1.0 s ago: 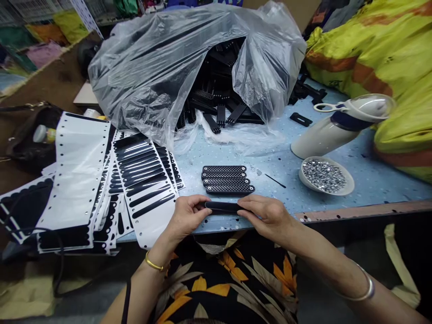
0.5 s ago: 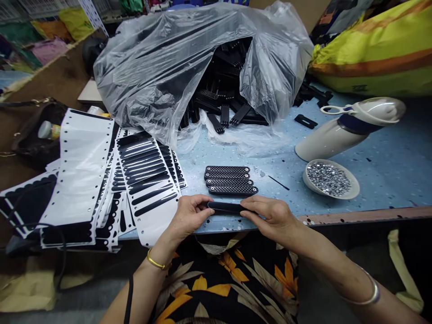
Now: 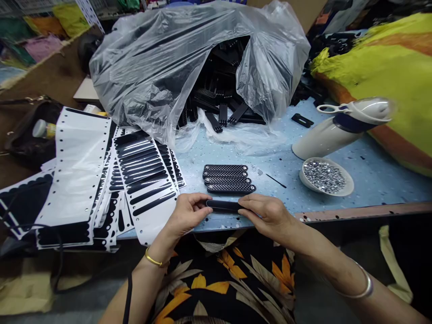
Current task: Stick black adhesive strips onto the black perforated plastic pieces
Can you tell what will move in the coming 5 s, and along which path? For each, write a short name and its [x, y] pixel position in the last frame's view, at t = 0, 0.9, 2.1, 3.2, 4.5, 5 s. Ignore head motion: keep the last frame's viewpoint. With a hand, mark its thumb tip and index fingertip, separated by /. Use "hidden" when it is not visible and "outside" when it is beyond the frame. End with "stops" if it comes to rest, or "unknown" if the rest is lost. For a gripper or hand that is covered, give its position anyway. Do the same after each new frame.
glossy black adhesive strip: [223, 205] [225, 206] [233, 208] [241, 208] [237, 209] [224, 210]
left hand: [213, 207]/[214, 200] [213, 203]/[215, 202] [213, 202]/[214, 203] [237, 208]/[233, 211] [234, 210]/[237, 192] [213, 211]/[214, 208]
right hand: [241, 207]/[233, 208] [240, 208]/[233, 207] [261, 215]/[259, 207] [246, 198]/[256, 211] [243, 203]/[243, 207] [232, 203]/[237, 206]

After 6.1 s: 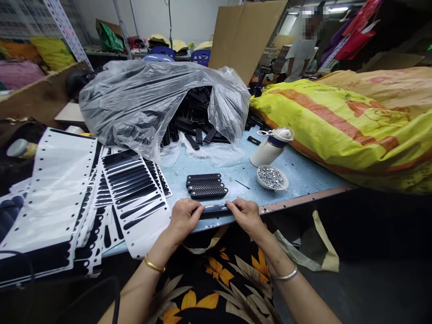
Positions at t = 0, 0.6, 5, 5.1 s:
glossy black adhesive strip: hidden hidden [215, 205] [230, 190]
left hand: [200, 206]/[203, 210] [116, 239]/[115, 246] [196, 203]/[185, 219] [190, 201]/[182, 219]
right hand: [226, 201]/[231, 213] [201, 237]/[195, 232] [234, 208]/[225, 206] [246, 200]/[239, 200]

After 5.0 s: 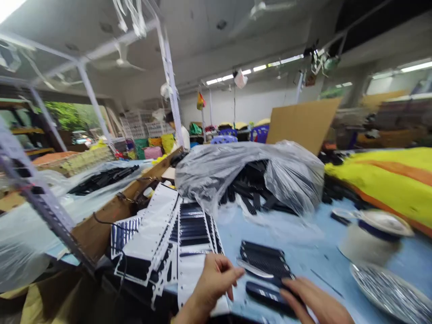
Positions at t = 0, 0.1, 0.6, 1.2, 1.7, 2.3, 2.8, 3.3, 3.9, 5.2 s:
glossy black adhesive strip: [265, 274] [283, 264] [301, 277] [281, 282] [273, 270] [262, 272] [258, 270] [258, 271] [258, 270] [260, 274]
black perforated plastic piece: [267, 269] [267, 269] [267, 269] [267, 269] [257, 267] [260, 273] [258, 271] hidden hidden hidden
left hand: [244, 263]/[232, 280] [239, 261]/[229, 279] [245, 275]/[241, 270] [250, 295]/[246, 282] [240, 268]/[242, 269] [241, 269]/[245, 267] [241, 269]/[244, 267] [241, 269]/[244, 266] [242, 263]/[243, 266] [244, 262]/[244, 269]
right hand: [286, 286]/[277, 282] [304, 284]/[296, 283] [310, 285]/[306, 286] [295, 292]/[290, 297] [289, 278]/[281, 271] [279, 274]/[272, 273] [275, 272]/[268, 272] [273, 273]/[269, 274] stops

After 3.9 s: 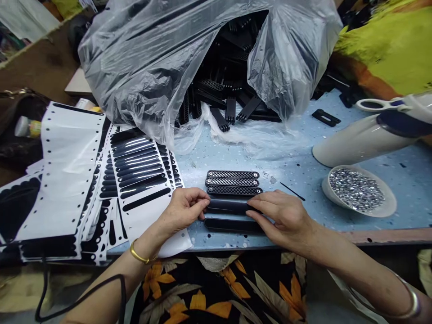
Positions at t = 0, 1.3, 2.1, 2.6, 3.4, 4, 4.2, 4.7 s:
glossy black adhesive strip: [146, 199] [146, 199] [146, 199] [146, 199] [146, 199] [146, 199] [143, 205] [143, 218]
white backing sheet of black strips: [144, 186] [144, 186] [144, 186] [144, 186] [144, 186] [144, 186] [144, 198] [150, 208]
left hand: [210, 203]/[211, 204] [212, 201]/[212, 207] [213, 201]/[211, 207] [212, 207]/[213, 214] [213, 204]/[213, 211] [113, 225]/[112, 217] [113, 226]/[118, 216] [120, 235]/[120, 233]
right hand: [250, 207]/[246, 209] [250, 209]/[242, 207] [278, 206]/[272, 210] [234, 204]/[251, 206] [273, 204]/[262, 204] [170, 257]/[159, 249] [171, 254]/[154, 257] [124, 233]/[135, 232]

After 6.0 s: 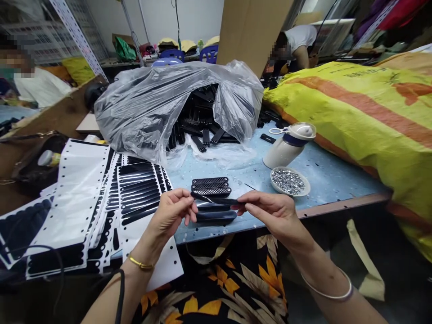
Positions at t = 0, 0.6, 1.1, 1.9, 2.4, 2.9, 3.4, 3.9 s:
glossy black adhesive strip: [217, 200] [211, 187] [210, 187] [227, 187] [214, 195] stops
left hand: [198, 196]/[194, 201] [196, 180]/[193, 188] [193, 179]/[190, 188] [194, 197]/[196, 194] stops
right hand: [242, 204]/[237, 201] [226, 186]/[223, 181] [218, 187]/[213, 185] [233, 187]/[231, 188] [225, 190]/[221, 191] [221, 190]/[218, 191] stops

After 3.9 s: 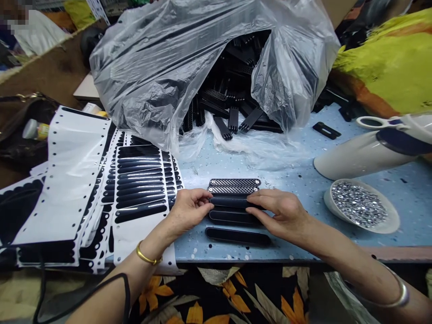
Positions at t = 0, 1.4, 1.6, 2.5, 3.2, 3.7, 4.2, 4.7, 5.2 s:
white backing sheet of black strips: [142, 203] [142, 203] [142, 203] [142, 203] [142, 203] [142, 203] [155, 222] [153, 228] [150, 220]
left hand: [212, 205]/[216, 199] [216, 201]/[214, 202] [216, 201]/[214, 202] [221, 200]/[223, 196] unknown

